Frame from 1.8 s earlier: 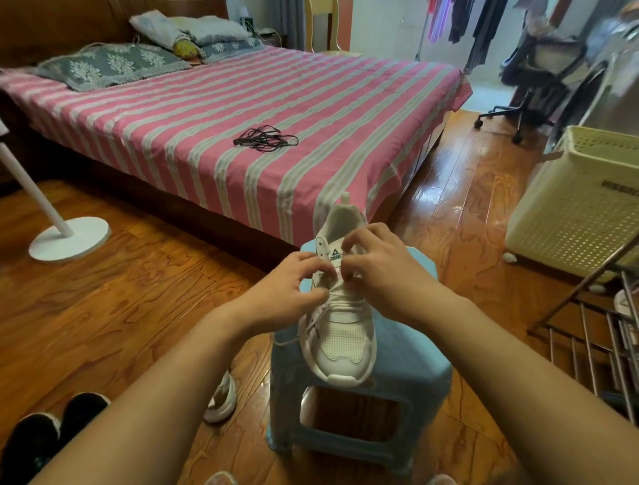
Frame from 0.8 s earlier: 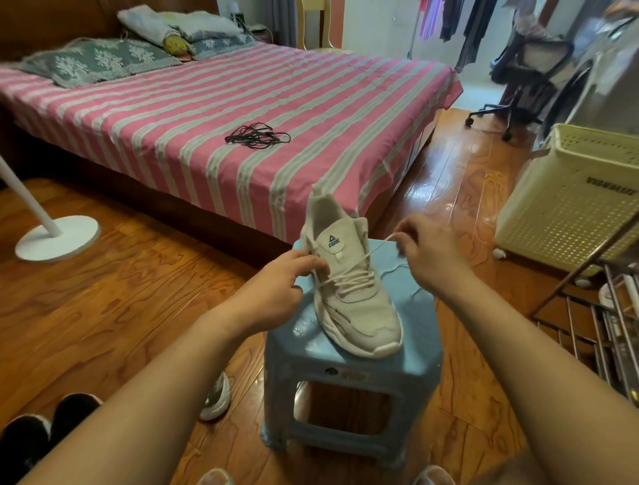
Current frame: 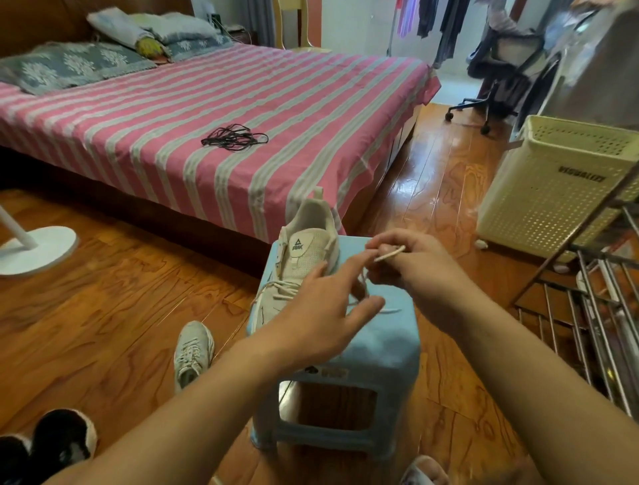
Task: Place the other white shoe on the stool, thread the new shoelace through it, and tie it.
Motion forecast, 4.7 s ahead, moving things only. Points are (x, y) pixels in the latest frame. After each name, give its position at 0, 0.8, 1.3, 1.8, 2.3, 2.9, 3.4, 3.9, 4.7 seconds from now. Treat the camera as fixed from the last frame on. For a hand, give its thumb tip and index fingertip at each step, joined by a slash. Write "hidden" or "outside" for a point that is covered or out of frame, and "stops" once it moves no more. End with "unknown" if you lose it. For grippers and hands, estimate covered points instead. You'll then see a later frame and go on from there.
white sneaker: (296, 268) (296, 268) (296, 268) (301, 304) (297, 309) (293, 292) (302, 293) (315, 297) (334, 299)
white shoelace: (367, 280) (350, 315) (345, 328) (318, 314) (315, 308) (299, 288) (299, 278) (310, 282) (309, 282)
left hand: (381, 297)/(384, 253) (351, 279)/(354, 284) (343, 278)/(361, 286) (321, 272)/(322, 263) (319, 272)/(321, 269) (253, 265)/(252, 242) (260, 270)/(255, 272) (257, 251)/(262, 257) (152, 280)/(161, 279)
right hand: (383, 247)/(366, 251) (356, 227)/(340, 228) (336, 264)/(321, 271) (326, 277)/(333, 297) (321, 272)/(324, 245) (326, 290)/(316, 271) (333, 247)/(338, 279) (335, 250)/(347, 281) (352, 248)/(366, 281)

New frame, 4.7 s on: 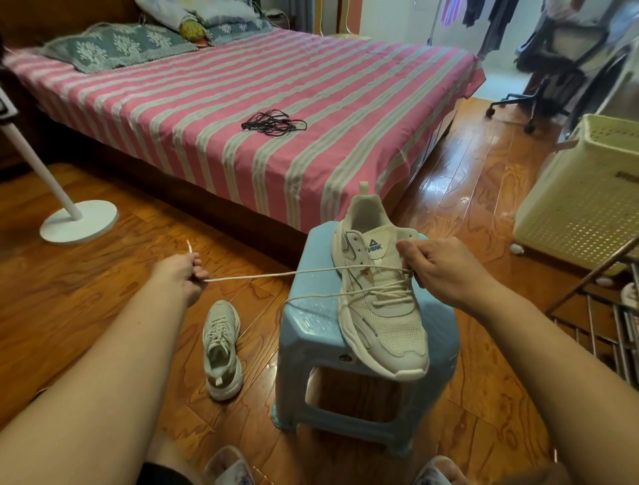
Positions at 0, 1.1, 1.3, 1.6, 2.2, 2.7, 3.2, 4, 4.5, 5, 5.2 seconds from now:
white sneaker: (379, 290) (384, 294) (385, 296) (381, 292) (375, 253) (376, 271) (378, 293) (378, 293) (373, 284) stops
white shoelace: (344, 272) (385, 295) (384, 298) (385, 297) (330, 277) (293, 303) (365, 309) (376, 310) (351, 304) (312, 303) (310, 309)
left hand: (196, 257)/(205, 256) (387, 236)/(380, 234) (393, 238)/(383, 221) (332, 239)/(353, 222) (315, 264)/(312, 271) (178, 249)/(186, 240) (345, 312)/(343, 302) (364, 326)/(353, 322) (336, 281)/(336, 304) (202, 265)/(210, 262) (217, 237)/(225, 233)
right hand: (399, 240)/(410, 275) (417, 234)/(417, 241) (392, 257)/(392, 260) (413, 256)/(409, 249) (334, 297)/(325, 270) (331, 320)/(325, 310) (396, 236)/(379, 254) (393, 274)/(384, 270) (358, 297)/(355, 291) (363, 328)/(358, 329) (359, 318)/(348, 307)

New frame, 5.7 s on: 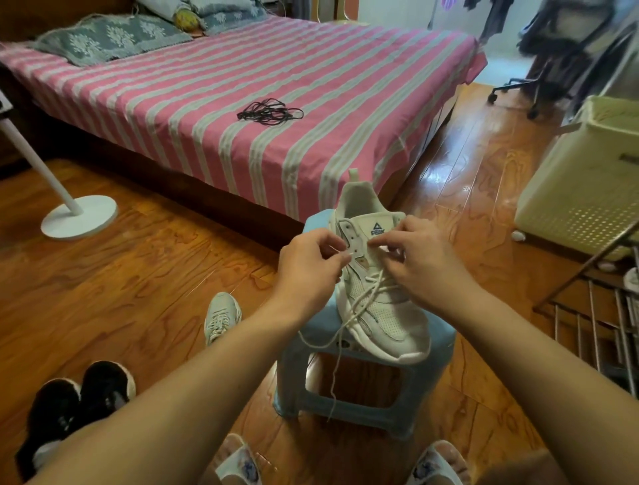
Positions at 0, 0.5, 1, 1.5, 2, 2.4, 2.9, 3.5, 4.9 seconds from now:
white sneaker: (371, 280) (372, 282) (367, 284) (350, 278) (349, 279) (355, 278) (350, 280) (352, 277) (352, 284)
white shoelace: (364, 293) (359, 292) (357, 289) (351, 272) (349, 272) (358, 263) (335, 285) (332, 266) (342, 278)
left hand: (348, 253)/(348, 252) (350, 250)/(353, 252) (342, 236)/(363, 235) (343, 244)/(350, 221) (325, 228)/(348, 218) (329, 235)/(344, 210) (321, 305)/(319, 304) (209, 242)/(219, 233) (335, 263)/(339, 271)
right hand: (375, 247)/(369, 239) (356, 251)/(351, 241) (356, 241)/(353, 245) (428, 215)/(426, 196) (362, 225)/(358, 225) (448, 206)/(438, 208) (347, 266)/(341, 251) (343, 293)/(343, 237) (345, 245)/(348, 254)

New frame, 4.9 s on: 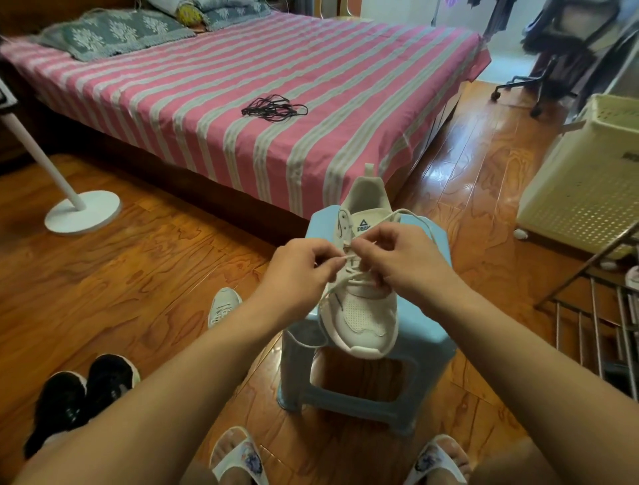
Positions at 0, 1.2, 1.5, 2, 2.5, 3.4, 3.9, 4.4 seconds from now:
white shoelace: (349, 272) (352, 268) (351, 267) (348, 268) (362, 248) (352, 255) (360, 253) (378, 267)
left hand: (343, 257)/(347, 265) (335, 249)/(344, 243) (343, 248)/(339, 244) (345, 249)/(342, 245) (330, 239)/(349, 235) (315, 249)/(350, 226) (314, 245)/(345, 224) (371, 232)/(386, 230)
right hand: (353, 240)/(356, 249) (357, 252)/(350, 245) (356, 252)/(350, 245) (352, 251)/(345, 242) (453, 198)/(448, 191) (372, 253)/(375, 252) (431, 221)/(431, 233) (429, 247)/(421, 258)

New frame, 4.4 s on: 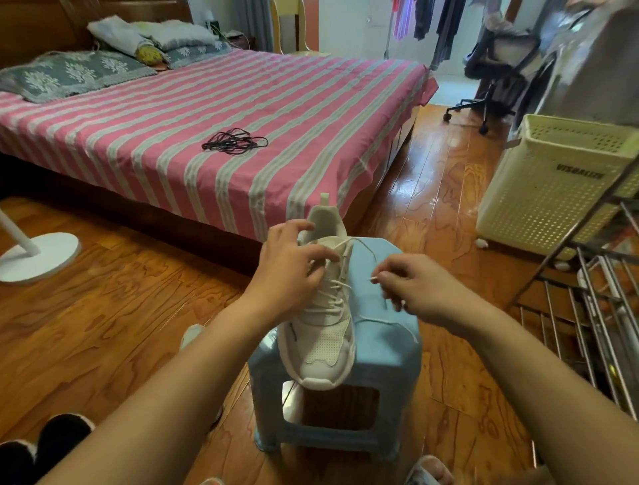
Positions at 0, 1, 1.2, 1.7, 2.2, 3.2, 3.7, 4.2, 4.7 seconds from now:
white sneaker: (319, 305) (320, 304) (318, 303) (319, 304) (341, 296) (330, 306) (328, 309) (325, 308) (322, 311)
white shoelace: (334, 295) (329, 292) (322, 284) (325, 288) (342, 281) (322, 282) (328, 297) (317, 282) (326, 301)
left hand: (324, 261)/(339, 258) (329, 257)/(333, 257) (327, 246)/(330, 246) (332, 241)/(317, 244) (327, 239)/(323, 246) (327, 251)/(327, 242) (306, 229)/(315, 236) (78, 245)/(103, 244) (276, 269)/(288, 261)
right hand: (381, 271)/(375, 283) (345, 272)/(348, 269) (333, 263)/(333, 255) (338, 262)/(343, 267) (355, 264)/(362, 270) (313, 255)/(310, 252) (336, 263)/(329, 234) (333, 261)/(324, 240) (320, 261)/(307, 250)

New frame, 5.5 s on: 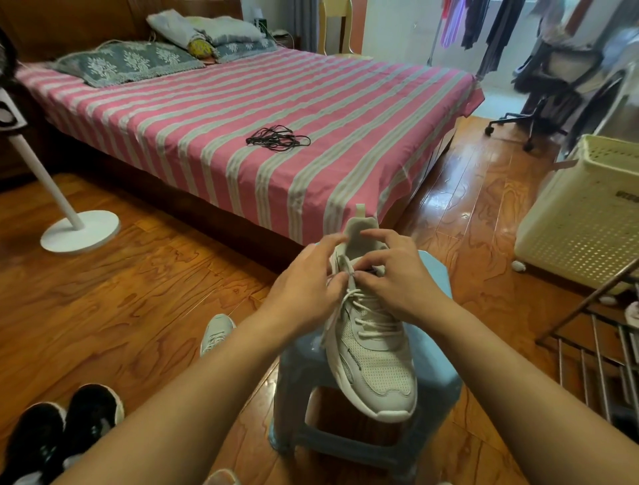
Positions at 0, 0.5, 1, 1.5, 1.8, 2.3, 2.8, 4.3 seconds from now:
white sneaker: (369, 320) (353, 322) (357, 321) (358, 327) (358, 327) (352, 326) (355, 325) (357, 323)
white shoelace: (367, 308) (359, 299) (359, 306) (359, 291) (357, 302) (354, 308) (357, 312) (359, 310)
left hand: (348, 271)/(355, 250) (328, 258)/(329, 276) (329, 263)/(347, 250) (305, 229)/(316, 244) (358, 250)/(372, 229) (348, 265)/(361, 259) (346, 274)/(340, 278) (352, 280)/(352, 283)
right hand: (353, 269)/(348, 269) (517, 209)/(506, 213) (398, 282)/(402, 273) (476, 213)/(465, 210) (382, 252)/(363, 268) (367, 278)/(361, 269) (365, 286)/(371, 286) (372, 278)/(370, 281)

